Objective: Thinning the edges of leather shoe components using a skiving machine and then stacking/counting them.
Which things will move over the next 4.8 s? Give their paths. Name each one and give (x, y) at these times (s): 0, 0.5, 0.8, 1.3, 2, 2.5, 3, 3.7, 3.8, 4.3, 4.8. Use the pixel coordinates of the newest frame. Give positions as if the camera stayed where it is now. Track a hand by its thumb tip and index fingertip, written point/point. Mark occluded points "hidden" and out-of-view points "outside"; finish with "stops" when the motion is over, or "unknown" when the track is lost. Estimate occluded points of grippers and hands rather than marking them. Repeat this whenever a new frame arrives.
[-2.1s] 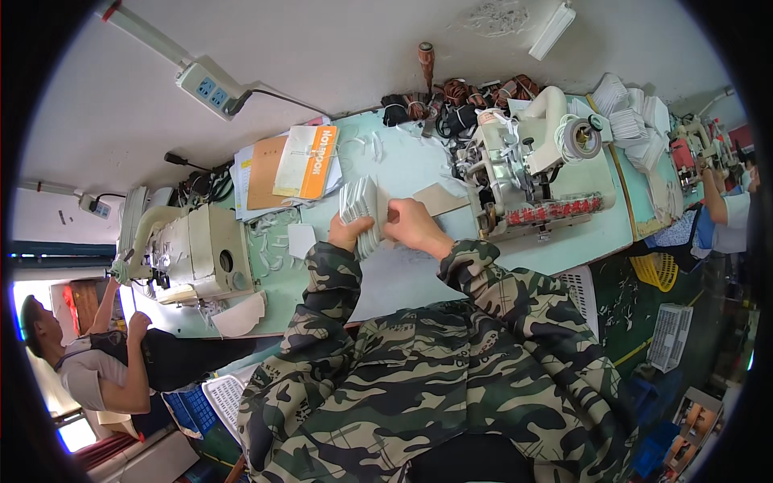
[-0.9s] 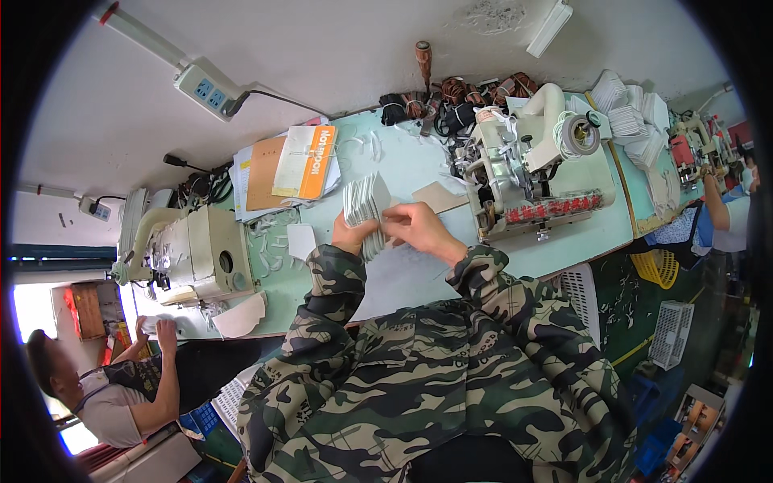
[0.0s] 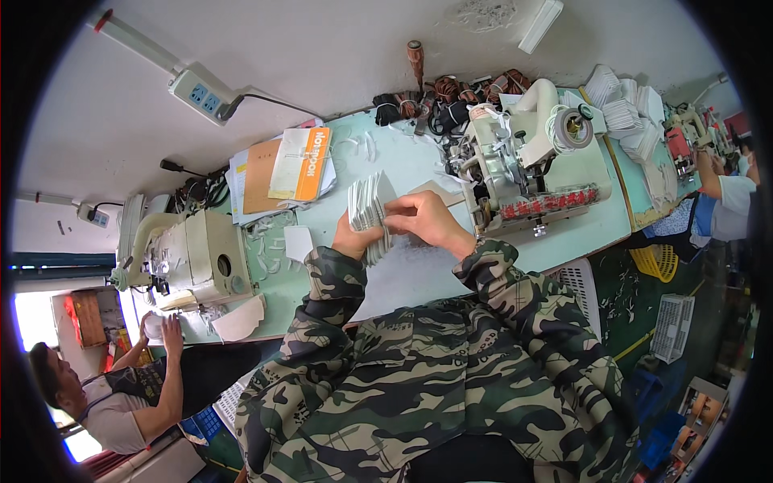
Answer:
stack of beige and white leather pieces: (371, 210) (372, 209) (372, 210) (373, 210) (373, 211) (370, 211) (328, 228) (340, 231) (336, 231) (356, 222) (362, 222)
beige leather piece: hidden hidden hidden hidden hidden (393, 208) (421, 191) (425, 184) stops
beige leather piece: hidden hidden hidden hidden hidden hidden hidden (359, 216) (366, 212) (384, 199) (384, 199)
left hand: (378, 228)/(379, 204) (383, 231)/(380, 204) (384, 232)/(380, 203) (385, 232)/(378, 200) (382, 230)/(381, 207) (384, 228)/(380, 208) (339, 235)/(343, 219) (353, 244)/(355, 223) (346, 243)/(348, 225) (371, 240)/(366, 221) (372, 242)/(369, 223)
right hand: (390, 220)/(386, 211) (391, 222)/(387, 211) (393, 224)/(389, 212) (395, 222)/(388, 212) (393, 226)/(388, 214) (400, 225)/(395, 214) (435, 197)/(438, 194) (382, 212)/(380, 204) (386, 207)/(385, 200) (372, 229)/(373, 221) (381, 235)/(379, 222)

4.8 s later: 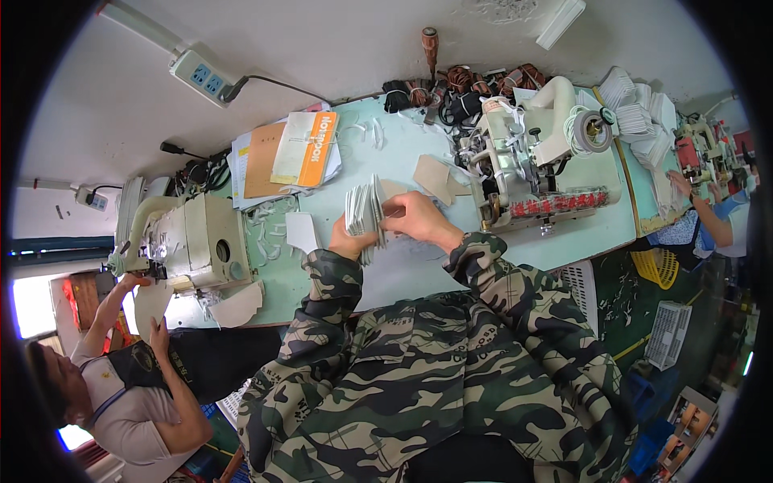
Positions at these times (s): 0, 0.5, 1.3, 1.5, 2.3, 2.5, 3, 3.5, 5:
stack of beige and white leather pieces: (365, 211) (369, 212) (341, 216) (359, 222) (362, 217) (366, 216) (366, 214) (367, 208) (349, 215)
beige leather piece: hidden (393, 218) (433, 179) (434, 178) (434, 178) (434, 178) (434, 178) (434, 178) hidden
beige leather piece: hidden hidden (349, 209) (379, 212) (390, 189) (390, 189) (390, 189) (390, 189) hidden
left hand: (374, 232)/(372, 212) (383, 232)/(374, 206) (346, 233)/(351, 215) (364, 238)/(373, 219) (371, 238)/(379, 207) (367, 237)/(382, 206) (367, 233)/(379, 206) (378, 226)/(381, 207) (356, 225)/(363, 222)
right hand: (384, 225)/(383, 212) (389, 227)/(385, 212) (435, 193)/(442, 184) (391, 207)/(398, 193) (377, 226)/(377, 216) (380, 229)/(380, 214) (387, 243)/(384, 214) (389, 234)/(380, 213) (374, 208)/(381, 188)

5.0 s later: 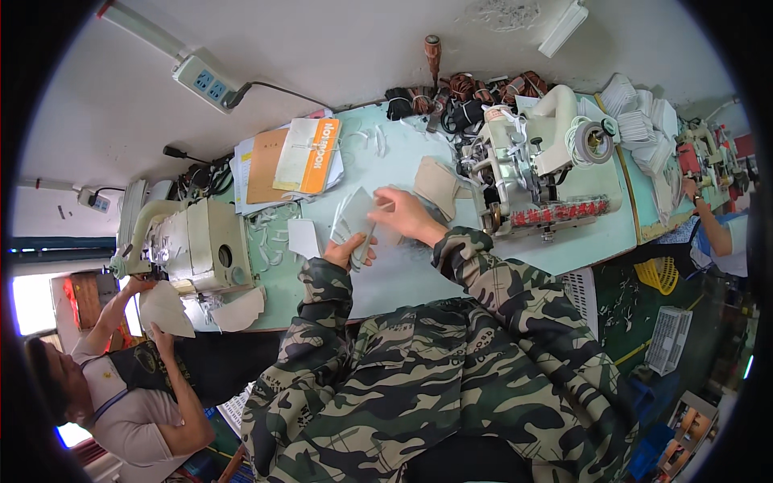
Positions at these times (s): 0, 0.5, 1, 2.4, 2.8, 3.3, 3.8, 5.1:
stack of beige and white leather pieces: (351, 222) (376, 213) (378, 209) (371, 208) (354, 206) (360, 219) (362, 213) (390, 220)
beige leather piece: hidden hidden (404, 216) (437, 184) hidden hidden hidden hidden
beige leather piece: hidden hidden hidden hidden (420, 188) (443, 188) stops
left hand: (359, 231)/(366, 228) (394, 231)/(386, 215) (380, 219)/(385, 211) (370, 228)/(374, 215) (353, 223)/(358, 213) (363, 230)/(369, 222) (354, 229)/(349, 238) (391, 231)/(393, 233)
right hand: (377, 215)/(383, 195) (380, 220)/(387, 210) (416, 200)/(412, 210) (386, 235)/(383, 218) (428, 211)/(424, 211) (400, 209)/(402, 201) (384, 227)/(388, 206) (396, 246)/(395, 246)

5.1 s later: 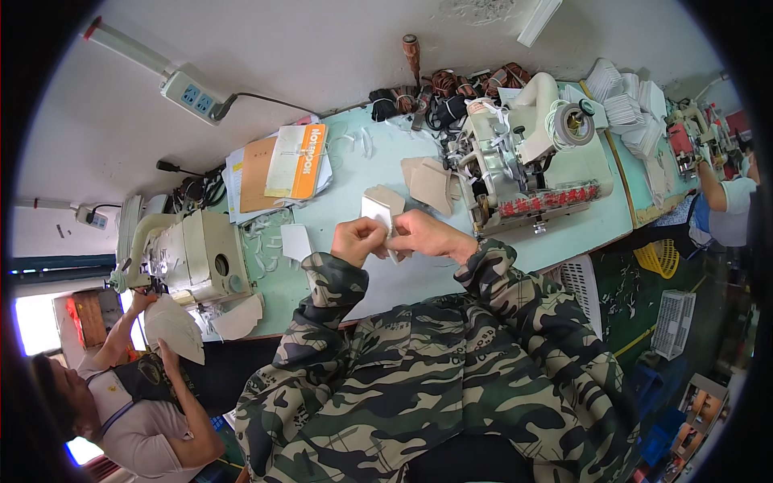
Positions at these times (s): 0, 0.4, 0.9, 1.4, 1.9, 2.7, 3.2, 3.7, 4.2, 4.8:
stack of beige and white leather pieces: (378, 219) (377, 222) (378, 213) (360, 209) (378, 205) stops
stack of white shoe components: (296, 243) (296, 243) (296, 243) (296, 243) (301, 246) (375, 237) (419, 246) (417, 256) (415, 247) (373, 267)
beige leather piece: hidden hidden (396, 219) (427, 184) stops
left hand: (382, 230)/(384, 232) (387, 239)/(387, 242) (387, 232)/(388, 234) (364, 220)/(368, 222) (291, 238)/(271, 234) (355, 230)/(341, 215) (392, 242)/(402, 203) (403, 236)/(417, 216) (405, 222)/(419, 206) (451, 265)/(448, 257)
right hand: (386, 245)/(386, 245) (390, 251)/(388, 250) (403, 227)/(398, 226) (437, 197)/(436, 199) (630, 434)/(597, 439) (409, 252)/(412, 211) (434, 218)/(392, 239) (436, 225)/(402, 252) (434, 248)/(409, 253) (395, 266)/(395, 249)

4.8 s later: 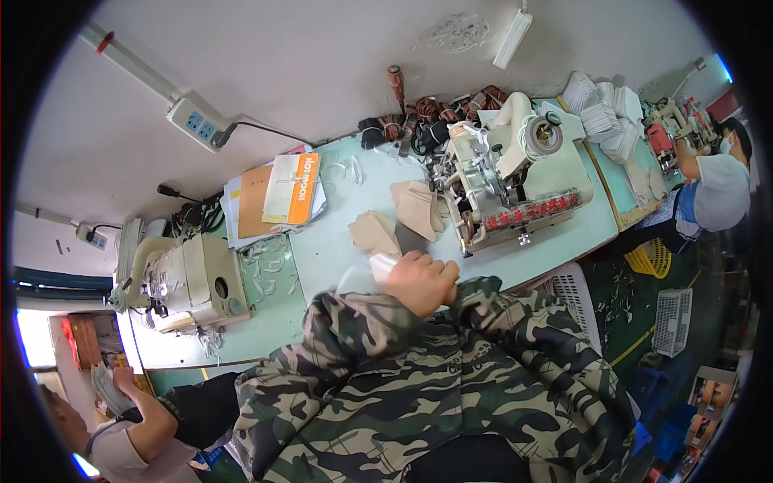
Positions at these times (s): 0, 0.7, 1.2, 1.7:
stack of white shoe components: (377, 272) (433, 216) (427, 234) (420, 225)
left hand: (449, 277)/(446, 269) (406, 211)/(414, 205) (397, 217)/(417, 210) (394, 213)/(390, 198)
right hand: (396, 280)/(396, 264) (364, 280)/(366, 237) (421, 159)/(389, 180) (390, 192)/(397, 170)

